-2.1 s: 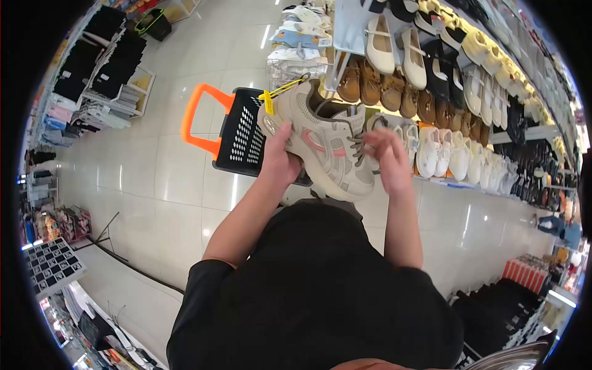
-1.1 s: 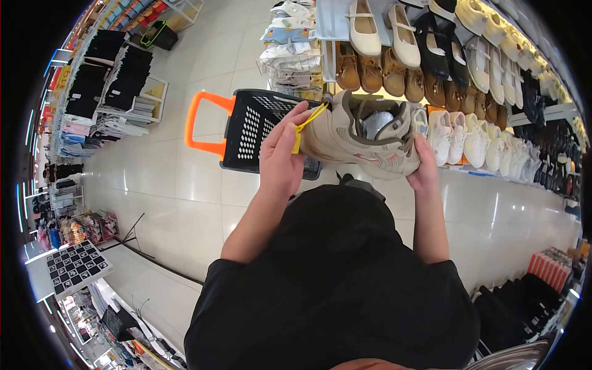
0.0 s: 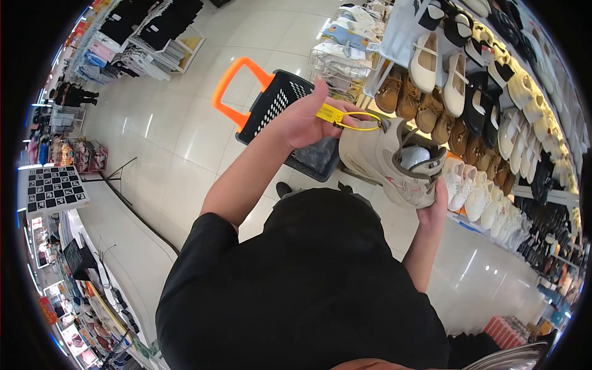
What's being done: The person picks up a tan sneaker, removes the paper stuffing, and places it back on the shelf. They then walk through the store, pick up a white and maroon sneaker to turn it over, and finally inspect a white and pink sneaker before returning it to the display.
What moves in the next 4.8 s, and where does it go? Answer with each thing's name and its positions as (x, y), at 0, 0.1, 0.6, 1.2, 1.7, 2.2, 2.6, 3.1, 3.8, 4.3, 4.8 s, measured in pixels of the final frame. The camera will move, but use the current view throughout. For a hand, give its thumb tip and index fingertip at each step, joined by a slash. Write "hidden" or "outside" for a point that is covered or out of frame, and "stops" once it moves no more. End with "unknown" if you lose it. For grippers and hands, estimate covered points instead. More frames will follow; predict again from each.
tan sneaker with pink accents: (390, 161) (391, 161) (392, 158) (409, 171) (396, 140) (406, 154) (402, 144) (431, 157) (434, 161) (418, 168) (431, 169)
white paper shoe stuffing: (414, 157) (414, 157) (414, 154) (403, 195) (402, 145) (413, 149) hidden hidden (446, 184) (482, 188) (473, 180)
left hand: (318, 76)/(359, 111) (316, 76)/(357, 110) (319, 77)/(355, 124) (376, 166)/(392, 172) (360, 145)/(377, 146) (366, 147)/(388, 161) (377, 159)/(383, 146) (415, 183)/(410, 155) (417, 170)/(417, 161) (397, 163)/(417, 178) (406, 168)/(416, 166)
right hand: (440, 180)/(431, 167) (441, 179)/(431, 167) (440, 176)/(432, 166) (455, 138)/(452, 127) (417, 162)/(431, 149) (456, 149)/(456, 139) (426, 170)/(439, 162) (430, 179)/(444, 169) (442, 186)/(450, 172) (500, 205)/(496, 192) (485, 198)/(480, 187)

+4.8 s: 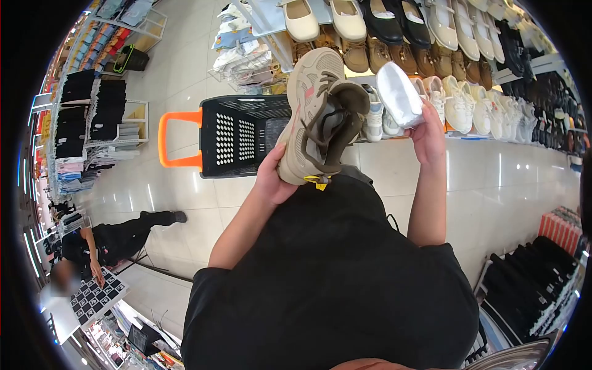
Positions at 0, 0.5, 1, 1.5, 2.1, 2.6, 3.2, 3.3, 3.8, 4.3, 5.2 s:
tan sneaker with pink accents: (319, 120) (318, 111) (309, 109) (304, 105) (287, 101) (299, 120) (289, 142) (303, 126) (323, 110) stops
white paper shoe stuffing: (400, 95) (372, 130) (333, 119) hidden hidden hidden hidden hidden hidden hidden hidden
left hand: (282, 141)/(303, 129) (288, 135)/(304, 122) (289, 134)/(293, 118) (283, 128)/(286, 113) (268, 131)/(275, 115) (266, 156)/(264, 125) (225, 153)/(244, 150) (240, 172)/(252, 175) (246, 256)/(250, 263) (219, 253)/(222, 253) (158, 214)/(160, 217)
right hand: (426, 108)/(416, 98) (405, 146)/(395, 119) (331, 138)/(344, 110) (324, 109)/(332, 88) (314, 134)/(309, 105) (348, 97)/(318, 97) (319, 138)/(312, 137) (324, 136)/(319, 136) (328, 124)/(332, 129) (267, 214)/(274, 213) (203, 192)/(209, 194)

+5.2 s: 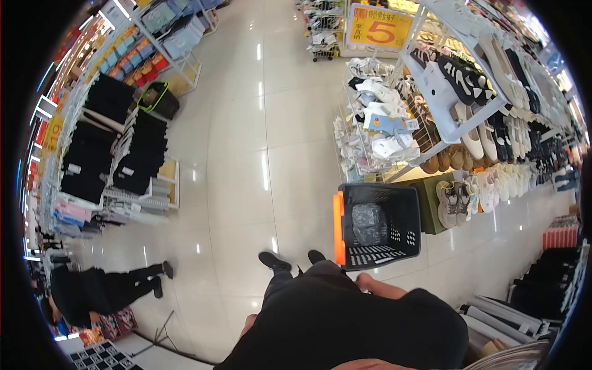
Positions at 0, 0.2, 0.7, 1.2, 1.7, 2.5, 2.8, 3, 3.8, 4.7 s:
left hand: (260, 315)/(259, 317) (234, 259)/(234, 263) (216, 190)/(218, 193) (220, 146)/(218, 150) (241, 87)/(241, 90) (270, 53)/(271, 55) (276, 35)/(276, 37) (290, 29)/(291, 31) (329, 21)/(327, 22) (346, 21)/(345, 22)
right hand: (354, 287)/(359, 287) (348, 288)/(350, 286) (298, 240)/(300, 241) (311, 135)/(311, 140) (309, 145)/(310, 149) (310, 88)/(309, 92) (331, 66)/(331, 70) (339, 58)/(337, 61) (338, 42)/(336, 45) (366, 44)/(365, 47)

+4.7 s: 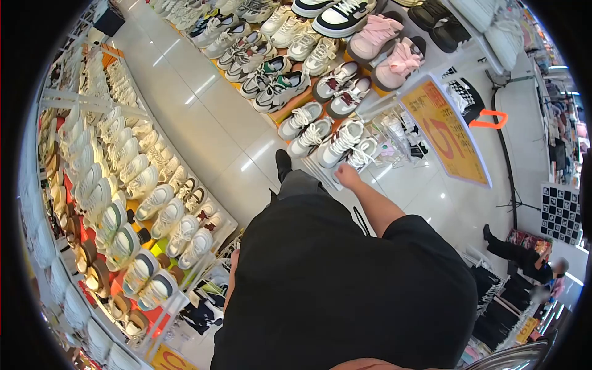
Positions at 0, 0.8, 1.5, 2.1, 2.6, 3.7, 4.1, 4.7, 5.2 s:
white sneaker with maroon stripes: (340, 143) (339, 133) (264, 65) (311, 62) (314, 83) (315, 80) (304, 56) (309, 70) (306, 80)
left hand: (243, 248)/(242, 248) (205, 146)/(206, 149) (241, 26)/(268, 40) (257, 3)/(298, 26) (270, 45)/(307, 40) (270, 38)/(305, 37) outside/(305, 17) (283, 7)/(304, 28) (289, 16)/(308, 41)
right hand: (336, 173)/(340, 172) (340, 136)/(348, 131) (276, 55)/(307, 43) (340, 99)/(342, 81) (384, 90)/(371, 76) (381, 83)/(377, 61) (373, 52)/(381, 53) (385, 68)/(367, 64) (376, 82)/(358, 77)

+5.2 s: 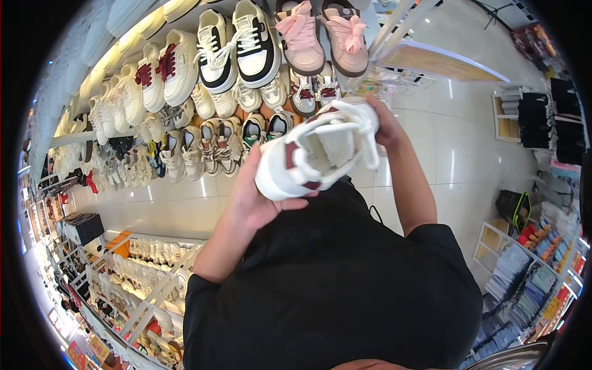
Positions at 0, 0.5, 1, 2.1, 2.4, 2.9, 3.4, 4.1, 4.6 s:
white sneaker with maroon stripes: (316, 151) (307, 148) (356, 139) (359, 128) stops
left hand: (254, 144)/(297, 143) (235, 136)/(265, 131) (249, 173)/(253, 174) (254, 233)/(251, 233) (245, 230)/(244, 231) (219, 245)/(225, 246) (199, 251)/(204, 251) (151, 252)/(155, 252) (155, 251)/(159, 252)
right hand: (367, 94)/(347, 102) (367, 116)/(359, 107) (376, 159)/(367, 159) (361, 163)/(362, 158) (345, 179)/(347, 181) (280, 177)/(287, 180) (259, 197)/(264, 195) (161, 183)/(164, 180) (184, 190)/(188, 186)

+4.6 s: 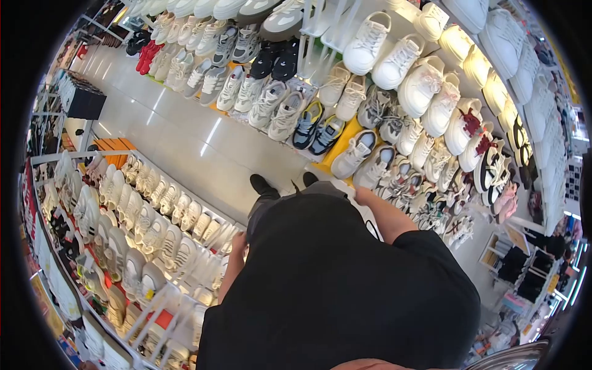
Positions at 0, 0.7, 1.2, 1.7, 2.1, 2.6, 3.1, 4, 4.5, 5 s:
gray chunky sneaker with dark sole: (373, 107) (373, 107) (373, 107) (371, 112) (370, 117) (358, 111) (265, 101) (190, 91) (185, 84) (213, 80)
left hand: (247, 230)/(248, 233) (210, 186)/(211, 188) (188, 190)/(187, 190) (185, 176)/(183, 178) (185, 165)/(184, 167) (227, 102)/(227, 105) (234, 62)/(254, 79) (132, 61)/(159, 58) (120, 98)/(122, 63) (157, 42)/(174, 43)
right hand: (354, 197)/(358, 196) (318, 183)/(319, 186) (357, 120)/(358, 122) (379, 89)/(385, 86) (381, 98)/(389, 97) (368, 109)/(376, 111) (274, 90)/(285, 80) (179, 72)/(215, 40) (193, 84)/(211, 45) (225, 64)/(253, 53)

